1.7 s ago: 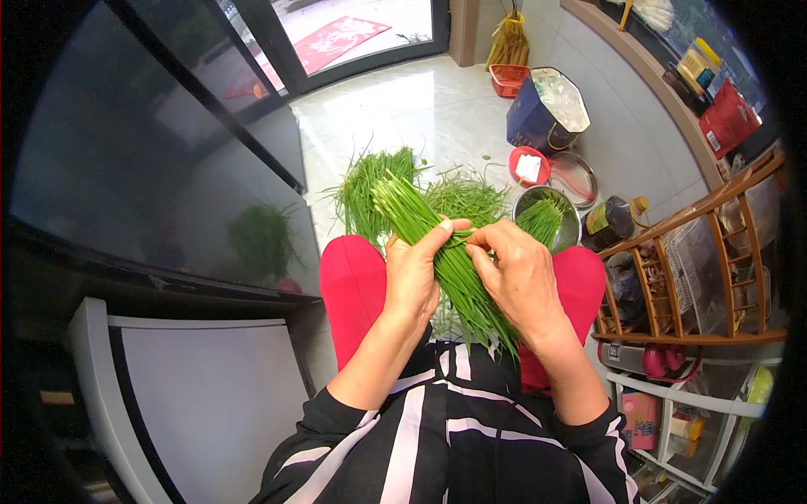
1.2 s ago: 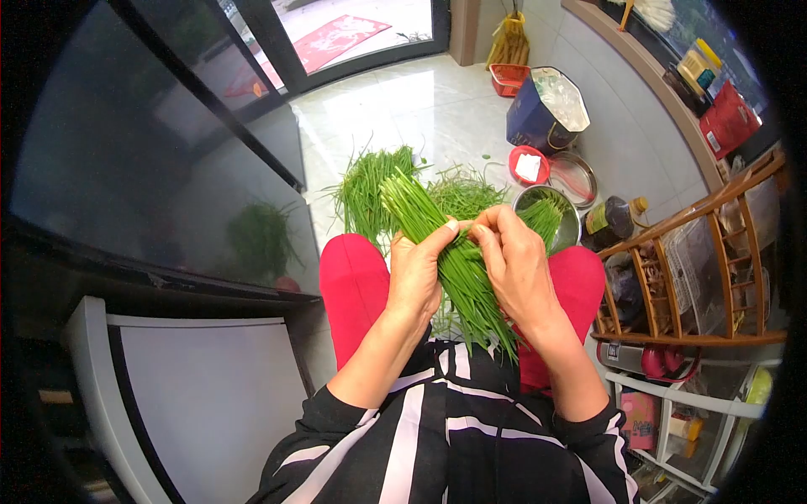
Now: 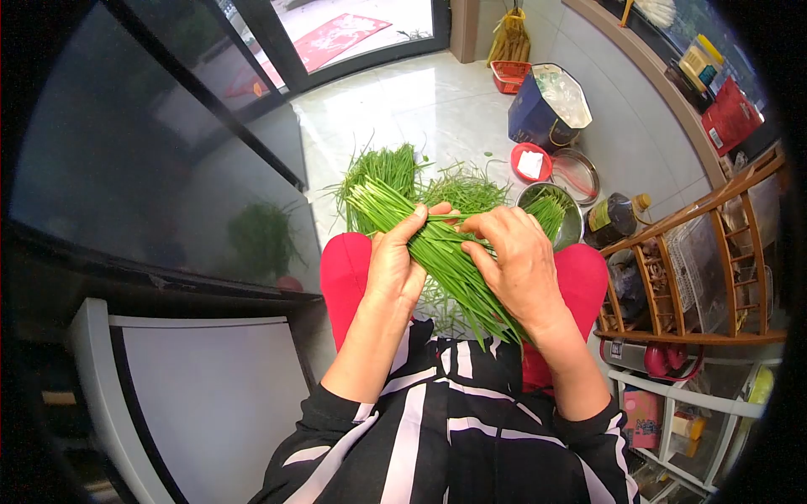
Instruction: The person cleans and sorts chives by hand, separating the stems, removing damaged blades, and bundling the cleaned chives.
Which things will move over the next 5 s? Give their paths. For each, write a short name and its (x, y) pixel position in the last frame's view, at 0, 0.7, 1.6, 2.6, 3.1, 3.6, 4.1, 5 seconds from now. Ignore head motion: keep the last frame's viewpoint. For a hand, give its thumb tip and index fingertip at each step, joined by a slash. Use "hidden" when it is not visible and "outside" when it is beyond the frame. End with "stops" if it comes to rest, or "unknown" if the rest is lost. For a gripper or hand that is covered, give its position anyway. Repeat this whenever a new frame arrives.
bunch of green chives: (439, 249) (443, 250) (428, 236) (421, 229) (418, 231) (428, 227) (427, 225) (424, 219)
left hand: (421, 206)/(441, 206) (411, 205)/(431, 204) (385, 195)/(403, 191) (374, 196)/(394, 190) (370, 198)/(390, 191) (387, 196)/(407, 188) (380, 198)/(403, 187) (373, 193)/(397, 182)
right hand: (471, 246)/(474, 236) (523, 203)/(515, 204) (482, 274)/(490, 267) (483, 256)/(488, 251) (503, 243)/(501, 247) (468, 255)/(472, 251) (516, 218)/(502, 229) (476, 256)/(477, 246)

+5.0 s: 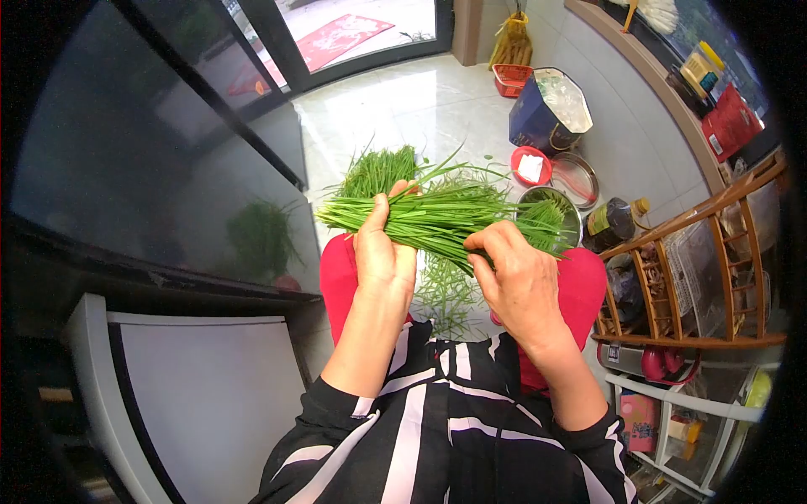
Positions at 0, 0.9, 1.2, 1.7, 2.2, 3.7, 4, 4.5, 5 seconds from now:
bunch of green chives: (426, 220) (431, 226) (437, 231) (452, 227) (450, 225) (426, 213) stops
left hand: (376, 194)/(400, 183) (386, 199)/(408, 189) (391, 200)/(413, 193) (401, 202)/(426, 194) (398, 201)/(422, 191) (367, 194)/(389, 182) (364, 193)/(386, 181) (373, 192)/(396, 181) (372, 193)/(393, 181)
right hand: (478, 258)/(480, 248) (471, 252)/(476, 246) (464, 255)/(468, 250) (453, 249)/(454, 245) (498, 231)/(485, 245) (462, 286)/(463, 280) (490, 274)/(492, 266) (483, 254)/(486, 248) (482, 246)/(487, 244)

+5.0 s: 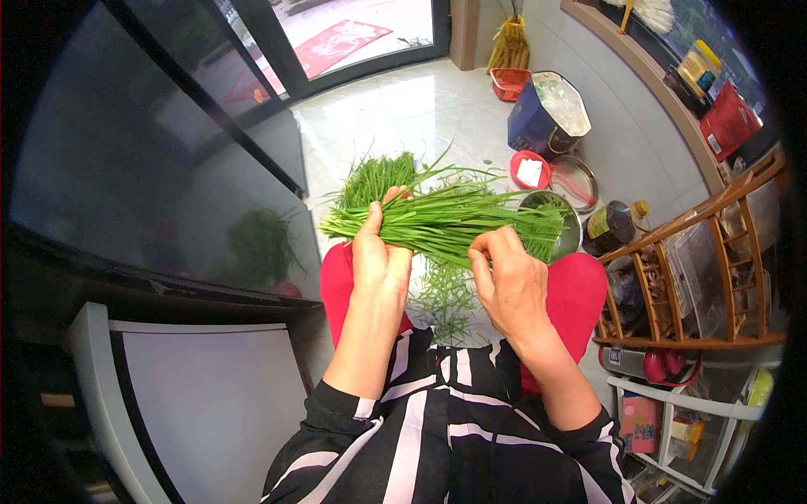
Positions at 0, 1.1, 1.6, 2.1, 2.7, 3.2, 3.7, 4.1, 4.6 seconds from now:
bunch of green chives: (426, 223) (415, 220) (409, 223) (418, 225) (422, 228) (428, 233) (422, 233) (410, 230) (422, 233)
left hand: (370, 202)/(391, 189) (347, 203)/(369, 188) (353, 197)/(375, 183) (366, 196)/(388, 183) (384, 199)/(391, 193) (396, 202)/(402, 198) (395, 202)/(399, 198) (383, 202)/(384, 197) (420, 210)/(423, 201)
right hand: (479, 254)/(484, 252) (488, 261)/(494, 260) (506, 238)/(507, 233) (499, 235)/(503, 231) (504, 226)/(508, 218) (506, 225)/(508, 219) (490, 240)/(492, 233) (527, 216)/(523, 218) (446, 254)/(449, 244)

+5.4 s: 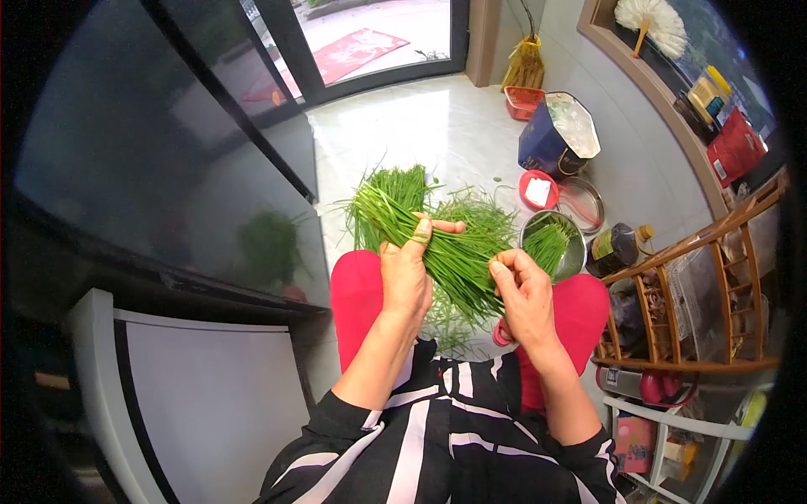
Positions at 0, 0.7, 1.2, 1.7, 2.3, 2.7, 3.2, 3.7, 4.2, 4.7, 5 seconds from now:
bunch of green chives: (436, 249) (436, 253) (459, 261) (445, 257) (474, 264) (458, 278) (448, 273) (453, 277) (450, 280) (446, 282) (443, 281)
left hand: (427, 219)/(430, 219) (439, 227)/(437, 225) (478, 256)/(476, 244) (443, 228)/(457, 226) (460, 236)/(470, 228) (449, 231)/(461, 226) (423, 222)/(439, 211) (420, 240)/(445, 202) (414, 244)/(442, 202) (414, 233)/(443, 205) (408, 234)/(437, 201)
right hand: (495, 266)/(496, 270) (487, 282)/(486, 269) (470, 248)/(472, 246) (459, 288)/(471, 225) (468, 275)/(463, 257) (454, 287)/(440, 290) (476, 294)/(466, 292) (493, 282)/(476, 296) (490, 286)/(470, 297) (486, 292)/(462, 306) (487, 287)/(461, 301)

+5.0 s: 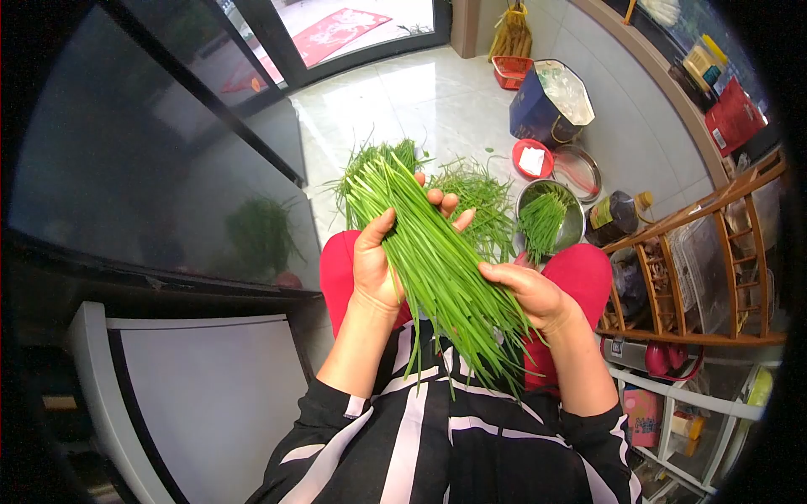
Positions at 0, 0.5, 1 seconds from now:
right hand: (482, 263)/(455, 279) (489, 249)/(486, 237) (461, 263)/(468, 249)

